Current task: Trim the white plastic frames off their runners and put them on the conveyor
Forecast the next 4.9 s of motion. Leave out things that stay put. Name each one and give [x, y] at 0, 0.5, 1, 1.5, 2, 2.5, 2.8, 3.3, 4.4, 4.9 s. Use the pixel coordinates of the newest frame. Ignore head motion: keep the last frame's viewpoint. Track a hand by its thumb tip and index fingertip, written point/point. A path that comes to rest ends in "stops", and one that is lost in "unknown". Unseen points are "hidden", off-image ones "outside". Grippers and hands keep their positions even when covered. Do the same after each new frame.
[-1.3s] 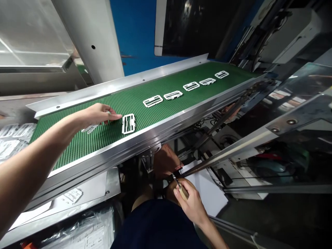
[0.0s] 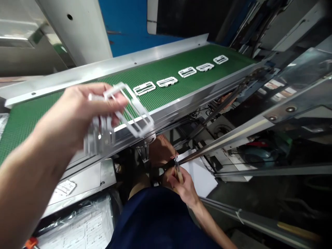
cutting pliers with cream handles: [178, 172] [180, 169] [182, 168] [182, 168] [192, 165] [187, 171] [185, 173] [170, 187] [177, 190] [184, 178]
stack of white plastic frames: [99, 135] [143, 192] [145, 194] [151, 189] [145, 180] [142, 178] [140, 178] [146, 175] [154, 185] [149, 194]
white plastic frame: [130, 111] [156, 176] [158, 177] [162, 172] [171, 164] [165, 173] [163, 175] [158, 192] [162, 207] [161, 198]
left hand: [132, 108]/[126, 109] [154, 171]/[152, 172] [156, 173]/[154, 174] [156, 165]/[157, 166] [143, 159]/[145, 159] [152, 162]/[155, 162] [156, 165]/[155, 168] [159, 177]/[157, 182] [163, 190]/[162, 195] [166, 191]/[168, 182]
right hand: [169, 175]/[172, 177] [176, 173]/[171, 178] [175, 175]/[172, 179] [172, 174]/[175, 175] [179, 169]/[183, 168] [175, 176]/[178, 177] [173, 179]/[177, 178] [164, 194]/[165, 192] [190, 189]/[187, 189] [188, 183]/[193, 184]

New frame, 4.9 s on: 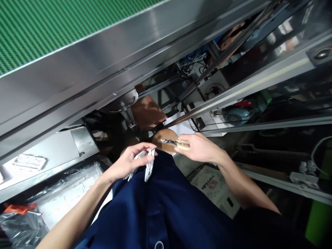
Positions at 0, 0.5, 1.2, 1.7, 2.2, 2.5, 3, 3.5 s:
cutting pliers with cream handles: [175, 143] [169, 144] [167, 136] [169, 135] [166, 150] [137, 164] [177, 133] [153, 135]
stack of white plastic frames: [135, 165] [132, 163] [131, 159] [134, 152] [135, 155] [138, 171] [125, 155] [110, 139]
white plastic frame: [149, 165] [139, 158] [138, 152] [152, 138] [154, 148] hidden hidden hidden
left hand: [155, 160]/[157, 149] [144, 145]/[153, 144] [137, 139]/[147, 136] [136, 136]/[135, 133] [132, 132]/[142, 134] [143, 138]/[147, 143] [142, 133]/[135, 138] [125, 132]/[126, 137]
right hand: [179, 149]/[184, 149] [168, 148]/[167, 142] [162, 142]/[169, 144] [157, 146]/[163, 145] [159, 156]/[160, 151] [139, 167]/[141, 165] [168, 135]/[168, 137] [148, 142]/[150, 136]

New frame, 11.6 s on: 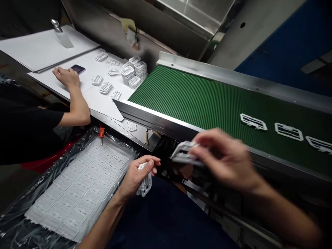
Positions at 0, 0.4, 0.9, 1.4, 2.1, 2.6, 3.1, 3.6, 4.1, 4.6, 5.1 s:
cutting pliers with cream handles: [149, 136] [149, 136] [149, 136] [149, 136] [152, 138] [153, 170] [151, 172] [150, 170] [157, 159] [141, 162] [140, 164]
stack of white plastic frames: [145, 181] [118, 183] [112, 175] [114, 185] [119, 182] [125, 179] [126, 179] [125, 175] [127, 186] stops
white plastic frame: [187, 153] [142, 167] [132, 175] [132, 184] [134, 184] [138, 183] [137, 184] [137, 183] [138, 178] [134, 178] [132, 178]
left hand: [155, 161]/[160, 162] [136, 166]/[137, 170] [124, 170]/[123, 178] [128, 176]/[129, 181] [131, 173]/[132, 179] [136, 173]/[137, 178] [136, 173]/[135, 179] [136, 169]/[137, 174] [137, 168]/[146, 163] [139, 162]/[147, 169] [140, 161]/[146, 169]
right hand: [194, 146]/[193, 141] [143, 162]/[146, 162] [132, 169]/[137, 169] [139, 158]/[140, 156] [152, 142]/[151, 144] [164, 174]/[154, 165] [162, 176]/[154, 166] [157, 173]/[156, 167] [157, 164]/[157, 162] [148, 167]/[147, 167] [148, 166]/[149, 166]

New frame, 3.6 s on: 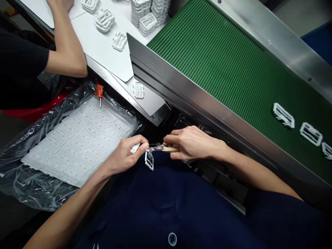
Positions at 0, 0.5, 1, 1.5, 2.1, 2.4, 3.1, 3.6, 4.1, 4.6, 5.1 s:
cutting pliers with cream handles: [163, 148] [171, 137] [154, 138] [152, 140] [159, 129] [168, 141] [169, 144] [168, 136] [176, 130] [165, 136] [146, 144]
stack of white plastic frames: [135, 148] [136, 159] [141, 159] [139, 159] [137, 156] [139, 156] [141, 157] [139, 149] [139, 144] [138, 144] [138, 147]
white plastic frame: [149, 160] [148, 153] [144, 154] [142, 153] [141, 151] [141, 151] [144, 153] [142, 142] [160, 132] [147, 140] hidden
left hand: [149, 145]/[148, 149] [148, 143]/[155, 139] [151, 137]/[157, 145] [152, 136]/[157, 145] [149, 135]/[159, 146] [144, 134]/[157, 141] [147, 137]/[158, 143] [141, 126]/[152, 127] [132, 118]/[148, 122] [132, 121]/[144, 125] [136, 128]/[141, 131]
right hand: [172, 153]/[169, 146] [170, 143]/[170, 140] [162, 144]/[159, 144] [161, 143]/[162, 143] [165, 136]/[164, 136] [173, 146]/[170, 141] [176, 149]/[173, 148] [160, 145]/[163, 145] [165, 140]/[168, 136] [157, 147]/[158, 142] [148, 150]/[146, 146]

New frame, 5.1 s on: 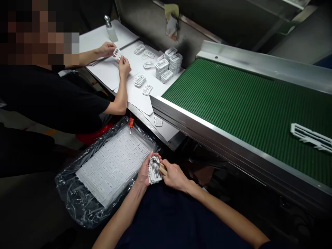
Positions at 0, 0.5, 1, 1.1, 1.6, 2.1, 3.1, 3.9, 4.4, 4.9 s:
cutting pliers with cream handles: [161, 168] [162, 143] [163, 124] [164, 129] [179, 161] [192, 162] [190, 173] [183, 174] [193, 175] [193, 176]
stack of white plastic frames: [155, 171] [152, 183] [146, 178] [144, 174] [148, 170] [155, 170] [169, 165] [170, 166] stops
white plastic frame: [158, 121] [158, 121] [158, 121] [158, 121] [160, 157] [168, 158] [179, 176] [174, 181] [176, 182] [177, 183]
left hand: [154, 153]/[158, 155] [156, 164]/[155, 167] [147, 160]/[149, 158] [145, 155]/[148, 153] [155, 152]/[155, 152] [165, 154]/[164, 152] [181, 169]/[182, 167] [178, 166]/[177, 171] [181, 168]/[178, 172] [182, 169]/[179, 173]

